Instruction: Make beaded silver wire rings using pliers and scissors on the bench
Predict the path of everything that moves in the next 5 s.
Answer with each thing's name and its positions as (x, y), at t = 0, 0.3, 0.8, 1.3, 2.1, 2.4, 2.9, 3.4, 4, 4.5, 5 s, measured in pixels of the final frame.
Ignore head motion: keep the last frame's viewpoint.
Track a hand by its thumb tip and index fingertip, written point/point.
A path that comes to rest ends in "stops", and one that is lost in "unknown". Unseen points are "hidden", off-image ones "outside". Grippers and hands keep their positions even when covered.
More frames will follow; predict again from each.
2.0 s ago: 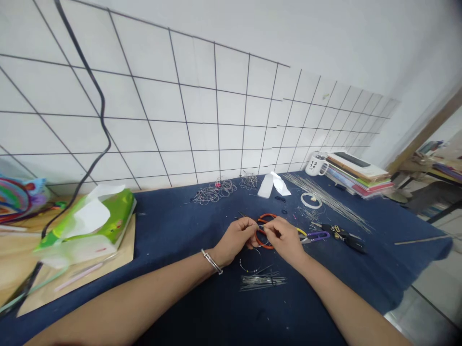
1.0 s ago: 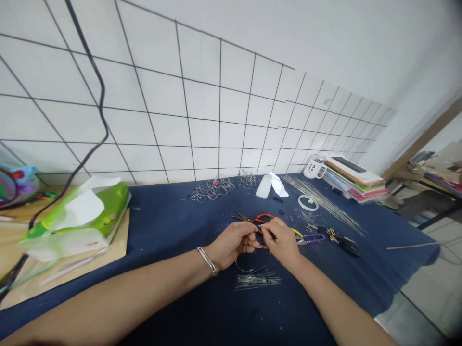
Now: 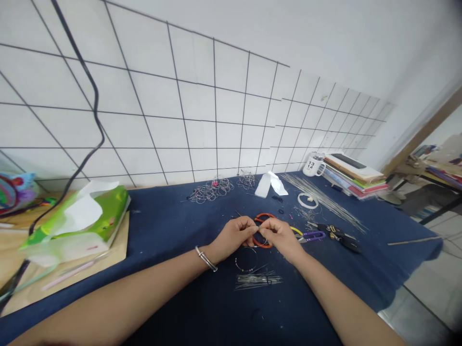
left hand: (257, 228)/(256, 233) (254, 230)/(254, 235) (253, 235)/(249, 241) (253, 237)/(251, 242) (251, 235)/(249, 237) (251, 236)/(250, 237) (250, 234)/(250, 235) (250, 238)/(249, 239) (249, 239)/(248, 240) (249, 236)/(248, 237) (250, 237)/(250, 237)

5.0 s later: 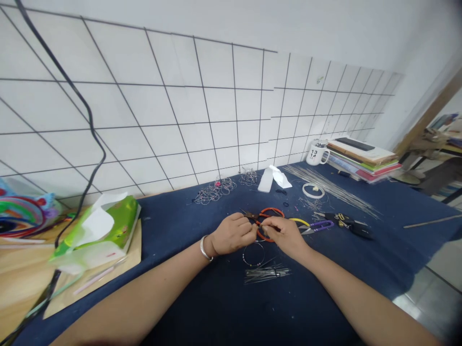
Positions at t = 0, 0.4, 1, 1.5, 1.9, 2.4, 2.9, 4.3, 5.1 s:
beaded silver wire ring: (259, 232) (259, 233) (258, 232) (259, 230) (258, 230) (259, 233) (257, 236) (254, 235) (250, 223)
yellow-handled pliers: (302, 224) (302, 224) (302, 224) (302, 224) (302, 224) (302, 224) (302, 224) (302, 224) (279, 227)
left hand: (253, 232)/(254, 232) (254, 233)/(254, 234) (253, 232)/(252, 234) (253, 230)/(253, 231) (254, 229)/(251, 234) (255, 227)/(254, 230) (257, 225)/(260, 229) (257, 225)/(256, 228) (250, 213)/(251, 218)
right hand: (267, 228)/(262, 232) (264, 229)/(262, 234) (264, 231)/(263, 234) (266, 228)/(264, 232) (265, 228)/(264, 232) (265, 228)/(265, 230) (266, 230)/(265, 231) (268, 227)/(267, 229) (288, 240)/(281, 224)

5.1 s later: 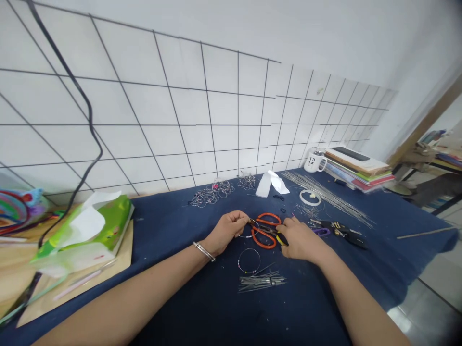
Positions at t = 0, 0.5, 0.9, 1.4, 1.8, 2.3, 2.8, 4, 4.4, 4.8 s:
left hand: (248, 219)/(249, 223) (248, 221)/(249, 225) (248, 222)/(248, 226) (249, 226)/(249, 231) (247, 228)/(248, 232) (248, 230)/(249, 233) (248, 229)/(249, 232) (249, 228)/(250, 230) (248, 229)/(248, 230) (250, 229)/(247, 232)
right hand: (284, 247)/(278, 230) (277, 229)/(277, 223) (274, 237)/(274, 225) (271, 235)/(273, 225) stops

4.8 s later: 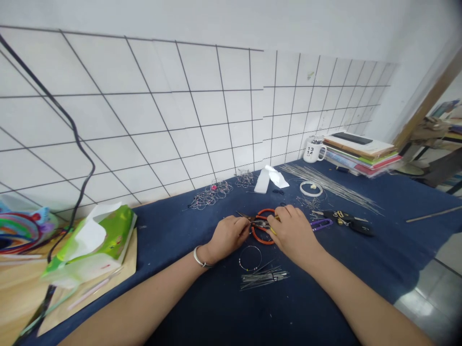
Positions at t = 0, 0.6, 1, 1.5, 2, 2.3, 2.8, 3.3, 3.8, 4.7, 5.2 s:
left hand: (248, 227)/(246, 230) (249, 229)/(247, 233) (248, 229)/(246, 233) (246, 219)/(247, 224) (247, 221)/(248, 227) (247, 223)/(248, 228) (246, 225)/(246, 231) (247, 227)/(247, 232) (246, 219)/(246, 225) (244, 215)/(247, 221) (244, 215)/(246, 222)

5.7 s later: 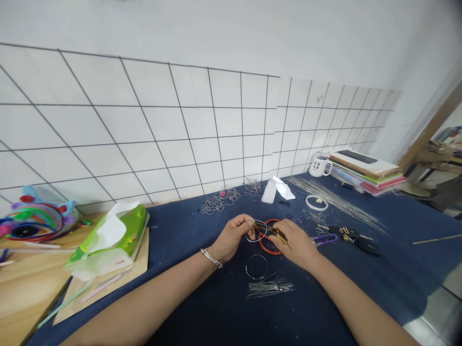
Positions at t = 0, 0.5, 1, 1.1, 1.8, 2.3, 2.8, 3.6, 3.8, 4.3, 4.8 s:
left hand: (254, 222)/(254, 227) (255, 224)/(256, 230) (257, 228)/(257, 234) (257, 228)/(257, 235) (258, 231)/(257, 238) (258, 229)/(256, 234) (257, 232)/(254, 237) stops
right hand: (275, 236)/(275, 232) (275, 234)/(277, 230) (276, 234)/(277, 228) (276, 235)/(277, 229) (277, 238)/(276, 231) (277, 236)/(277, 231) (276, 238)/(275, 231) (274, 240)/(274, 246) (274, 240)/(272, 238) stops

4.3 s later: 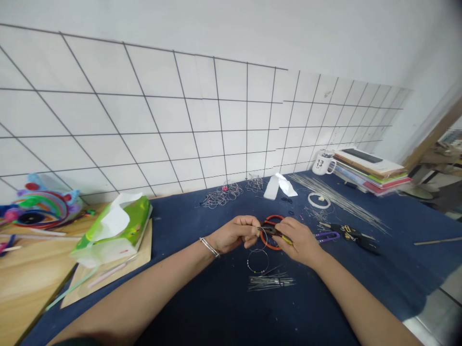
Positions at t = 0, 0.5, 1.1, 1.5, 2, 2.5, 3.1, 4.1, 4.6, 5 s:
left hand: (259, 231)/(257, 235) (259, 230)/(257, 234) (259, 221)/(260, 227) (260, 222)/(263, 231) (260, 224)/(262, 233) (257, 225)/(261, 231) (258, 226)/(261, 231) stops

